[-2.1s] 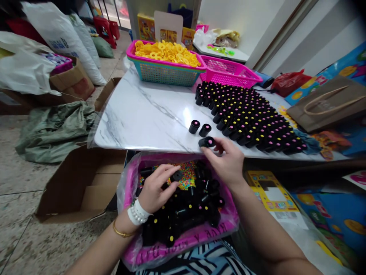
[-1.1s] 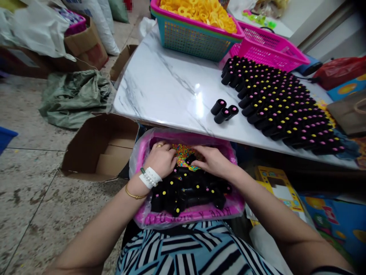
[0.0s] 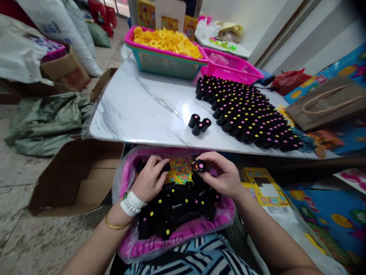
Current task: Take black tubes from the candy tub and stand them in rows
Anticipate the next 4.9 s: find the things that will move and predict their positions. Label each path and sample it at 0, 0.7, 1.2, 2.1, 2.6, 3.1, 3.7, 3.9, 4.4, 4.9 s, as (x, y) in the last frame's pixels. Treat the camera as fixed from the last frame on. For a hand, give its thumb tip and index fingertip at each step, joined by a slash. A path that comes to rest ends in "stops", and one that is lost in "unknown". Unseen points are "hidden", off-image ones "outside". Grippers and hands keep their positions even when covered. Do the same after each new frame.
black tube with pink dot: (200, 167) (217, 134) stops
black tube with pink dot: hidden (176, 177) (180, 174) (189, 173) (210, 141) (208, 135) stops
black tube with yellow dot: hidden hidden hidden hidden hidden (175, 175) (181, 170) (178, 169) (180, 170) (218, 148)
left hand: (165, 171)/(171, 160) (175, 178)/(173, 170) (164, 180)/(165, 179) (164, 180)/(166, 174) (166, 178)/(170, 173) (173, 178)/(172, 170) (161, 169)/(160, 168) (159, 169)/(156, 168) (158, 167)/(160, 164) (187, 141)/(182, 117)
right hand: (202, 172)/(199, 160) (187, 185)/(174, 171) (183, 177)/(183, 174) (191, 178)/(187, 170) (208, 145)/(213, 143) (174, 183)/(171, 172) (179, 172)/(185, 169) (177, 173)/(178, 169) (183, 177)/(181, 169) (218, 153)/(221, 149)

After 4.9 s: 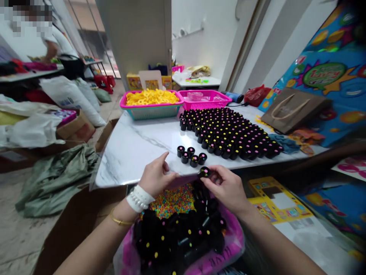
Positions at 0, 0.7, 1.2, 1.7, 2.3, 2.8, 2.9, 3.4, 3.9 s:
black tube with pink dot: (181, 151) (180, 142) hidden hidden hidden hidden hidden hidden hidden
black tube with pink dot: (190, 152) (188, 140) hidden hidden hidden hidden hidden hidden hidden
black tube with pink dot: (185, 157) (181, 146) hidden hidden hidden hidden hidden hidden hidden
black tube with pink dot: (202, 159) (194, 143) hidden hidden hidden hidden hidden hidden hidden
black tube with pink dot: (194, 161) (187, 147) hidden hidden hidden hidden hidden hidden hidden
black tube with yellow dot: (204, 173) (194, 150) (192, 140) hidden hidden hidden hidden hidden hidden
black tube with pink dot: hidden hidden hidden (184, 141) (185, 140) (181, 142) (184, 144) (176, 150) (178, 155)
left hand: (177, 173)/(171, 153) (187, 154)/(182, 138) (185, 138)/(179, 123) (182, 145)/(181, 141) (180, 143)/(183, 140) (184, 137)/(181, 138) (185, 139)/(183, 140) (175, 151)/(176, 153) (180, 159)/(177, 158)
right hand: (205, 178)/(207, 173) (193, 157)/(193, 152) (184, 149)/(189, 141) (181, 150)/(189, 140) (181, 151)/(181, 142) (178, 149)/(178, 150) (178, 151)/(177, 152) (182, 169)/(177, 165) (201, 176)/(198, 164)

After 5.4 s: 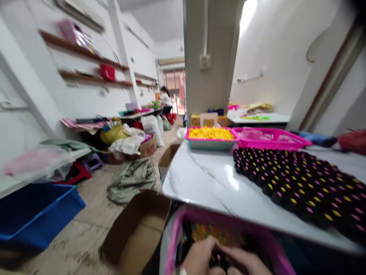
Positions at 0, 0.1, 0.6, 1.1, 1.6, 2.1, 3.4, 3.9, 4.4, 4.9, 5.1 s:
black tube with pink dot: (217, 258) (223, 266) hidden hidden hidden hidden hidden hidden hidden hidden hidden
black tube with pink dot: hidden hidden (226, 246) (231, 240) (250, 197) (244, 180) (238, 164) hidden hidden hidden hidden
left hand: (221, 270)/(219, 251) outside/(223, 262) (221, 266)/(211, 260) (222, 272)/(218, 260) (219, 273)/(220, 263) (219, 268)/(215, 265) (239, 162)/(236, 161) (237, 167)/(235, 165) (208, 218)/(209, 216) (205, 242)/(201, 234) (207, 232)/(198, 228)

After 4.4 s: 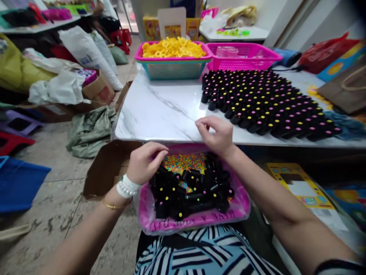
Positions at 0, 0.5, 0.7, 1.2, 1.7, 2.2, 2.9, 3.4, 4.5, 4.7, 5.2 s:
black tube with pink dot: hidden (192, 162) (190, 161) (191, 164) (203, 161) (215, 118) stops
black tube with yellow dot: hidden hidden hidden hidden hidden hidden hidden hidden (191, 160) (189, 162) (197, 165)
left hand: (167, 153)/(169, 151) (169, 169)/(167, 165) (171, 162)/(164, 161) (167, 162)/(167, 159) (169, 164)/(171, 158) (172, 163)/(170, 156) (195, 161)/(199, 156) (179, 169)/(178, 168) (168, 167)/(175, 160) (171, 167)/(176, 160) (172, 165)/(176, 157)
right hand: (197, 130)/(194, 132) (192, 168)/(187, 162) (192, 163)/(188, 158) (195, 167)/(190, 160) (201, 166)/(201, 157) (215, 127)/(223, 119) (207, 163)/(203, 154) (195, 165)/(192, 165) (195, 163)/(189, 157) (191, 165)/(189, 164) (199, 171)/(195, 163)

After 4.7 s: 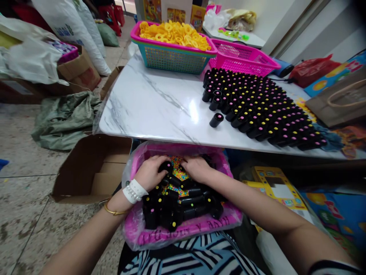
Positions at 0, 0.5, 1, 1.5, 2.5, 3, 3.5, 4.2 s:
black tube with yellow dot: (184, 163) (194, 169) (226, 125) (232, 121) (231, 119) (232, 119) (230, 124) (229, 105)
black tube with pink dot: (166, 167) (166, 163) (193, 136) (201, 137) (220, 118) hidden hidden hidden
left hand: (164, 170)/(170, 161) (166, 168)/(171, 158) (194, 142)/(198, 131) (202, 144)/(205, 134) (231, 126)/(235, 116) (231, 126)/(240, 129) (228, 122)/(237, 121) (232, 114)/(237, 101)
right hand: (185, 167)/(183, 166) (195, 175)/(192, 166) (229, 132)/(230, 136) (238, 139)/(237, 132) (185, 165)/(178, 159) (206, 134)/(216, 118) (189, 157)/(187, 148) (187, 157)/(176, 147)

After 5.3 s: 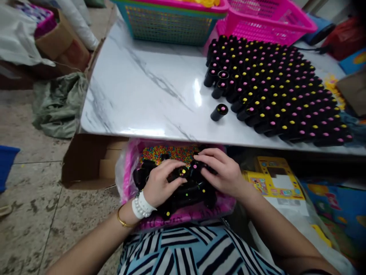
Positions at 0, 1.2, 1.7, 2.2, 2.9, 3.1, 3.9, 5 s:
black tube with pink dot: (219, 112) (219, 112) (219, 112) (219, 112) (219, 112) (219, 112) (217, 96) hidden
black tube with yellow dot: (181, 173) (185, 182) (181, 180) (166, 166) (169, 170) (175, 171) hidden hidden
black tube with pink dot: (196, 168) (197, 173) (231, 123) (229, 118) (229, 118) (229, 118) (228, 101) hidden
left hand: (185, 178)/(187, 167) (189, 188)/(191, 175) (181, 185)/(187, 175) (170, 170)/(169, 160) (173, 175)/(174, 165) (179, 175)/(181, 162) (213, 103)/(213, 95) (168, 177)/(173, 171)
right hand: (204, 168)/(193, 159) (200, 177)/(195, 167) (227, 128)/(233, 130) (183, 167)/(180, 165) (177, 171)/(171, 162) (202, 168)/(195, 163) (217, 119)/(217, 109) (185, 171)/(180, 169)

